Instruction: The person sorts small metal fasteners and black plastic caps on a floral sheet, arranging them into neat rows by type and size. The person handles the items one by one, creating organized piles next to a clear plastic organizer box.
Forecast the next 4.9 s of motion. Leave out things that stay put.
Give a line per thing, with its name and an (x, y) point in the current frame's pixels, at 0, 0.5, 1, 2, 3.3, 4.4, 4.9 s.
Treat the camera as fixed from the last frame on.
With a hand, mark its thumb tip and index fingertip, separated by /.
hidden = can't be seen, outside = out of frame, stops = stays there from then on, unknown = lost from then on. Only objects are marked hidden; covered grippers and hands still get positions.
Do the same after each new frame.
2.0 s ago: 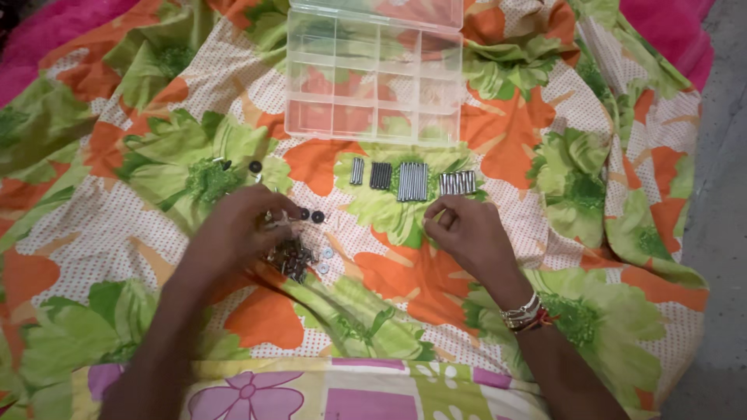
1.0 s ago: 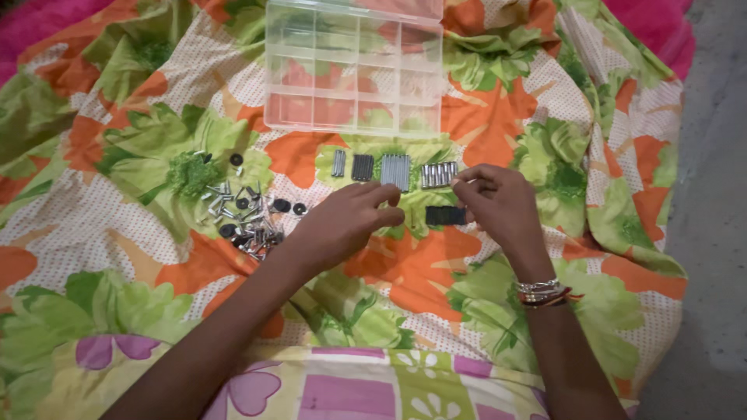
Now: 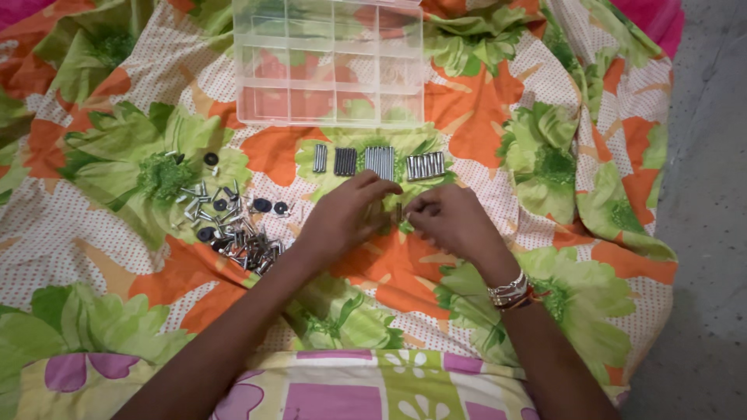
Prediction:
right hand: (409, 216)/(408, 217) (404, 221)/(405, 219) (402, 224)/(407, 215) (400, 224)/(413, 224) (398, 225)/(411, 230) stops

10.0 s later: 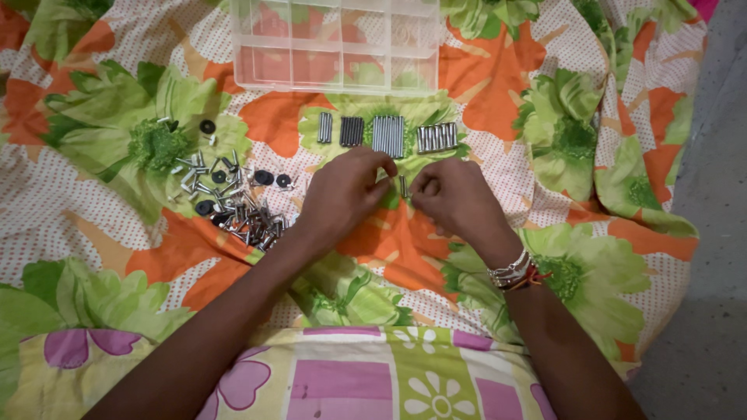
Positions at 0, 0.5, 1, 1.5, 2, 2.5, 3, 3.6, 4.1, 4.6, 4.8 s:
short silver screw: hidden hidden hidden hidden hidden (346, 211) (387, 186) (399, 191) stops
left hand: (389, 184)/(389, 171) (250, 148)/(245, 137) (223, 238)/(221, 222) (226, 239)/(230, 229) (213, 228)/(223, 220) (351, 215)/(345, 203) (396, 193)/(384, 179) (396, 200)/(386, 181) (401, 202)/(393, 182) stops
right hand: (413, 196)/(417, 200) (415, 179)/(420, 177) (409, 176)/(412, 172) (410, 175)/(412, 173) (420, 166)/(423, 167) (420, 168)/(420, 172) (417, 177)/(422, 182) (415, 187)/(419, 195) (413, 193)/(416, 200) (413, 192)/(417, 204) (415, 199)/(417, 200)

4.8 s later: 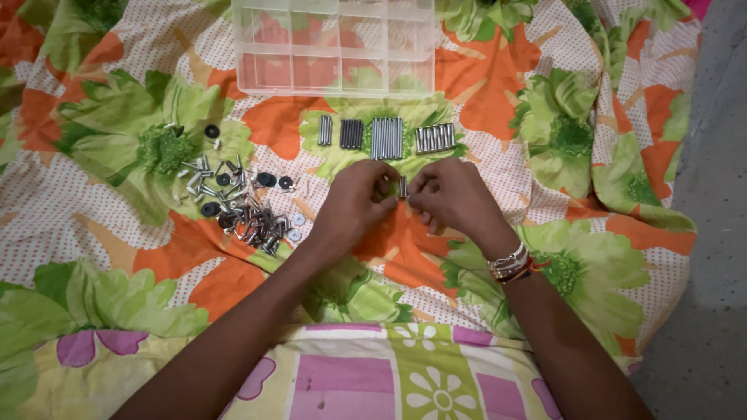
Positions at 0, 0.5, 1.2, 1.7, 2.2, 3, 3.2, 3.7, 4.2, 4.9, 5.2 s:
left hand: (395, 200)/(393, 177) (397, 202)/(396, 179) (390, 202)/(387, 185) (391, 203)/(389, 179) (389, 203)/(387, 181) (389, 204)/(386, 182) (390, 204)/(387, 183) (390, 204)/(388, 181) (387, 203)/(385, 180) (385, 187)/(385, 176) (385, 187)/(384, 176)
right hand: (412, 198)/(414, 199) (412, 200)/(415, 202) (410, 198)/(412, 201) (407, 200)/(411, 205) (427, 193)/(427, 192) (411, 199)/(412, 197) stops

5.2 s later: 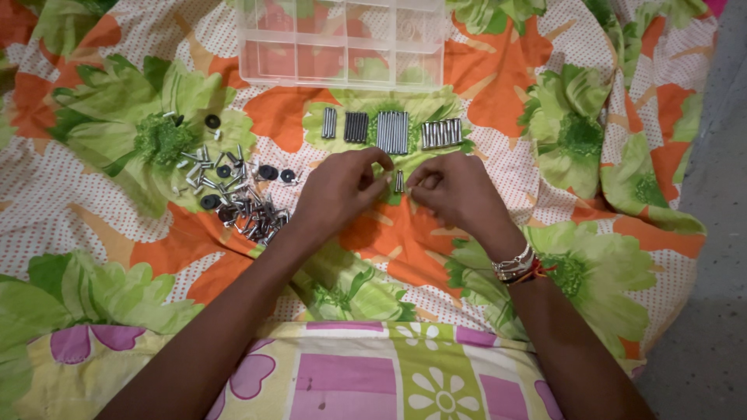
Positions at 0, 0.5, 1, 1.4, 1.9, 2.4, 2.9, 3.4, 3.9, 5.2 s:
left hand: (388, 179)/(386, 168) (386, 183)/(385, 167) (393, 199)/(391, 172) (397, 197)/(389, 171) (343, 188)/(340, 162) (355, 185)/(357, 160) (376, 207)/(387, 193) (377, 213)/(392, 187) (372, 216)/(392, 192) (389, 191)/(392, 170)
right hand: (414, 193)/(413, 190) (440, 162)/(441, 160) (417, 189)/(414, 179) (417, 189)/(412, 179) (416, 189)/(414, 185) (414, 190)/(415, 190) (411, 190)/(416, 193) (402, 180)/(418, 186) (393, 176)/(415, 181) (407, 190)/(412, 180)

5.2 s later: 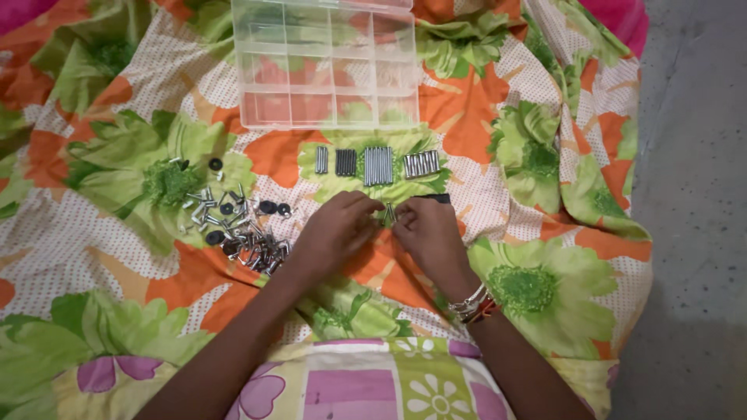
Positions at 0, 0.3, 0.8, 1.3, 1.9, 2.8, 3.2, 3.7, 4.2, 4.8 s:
right hand: (394, 223)/(399, 214) (392, 223)/(398, 225) stops

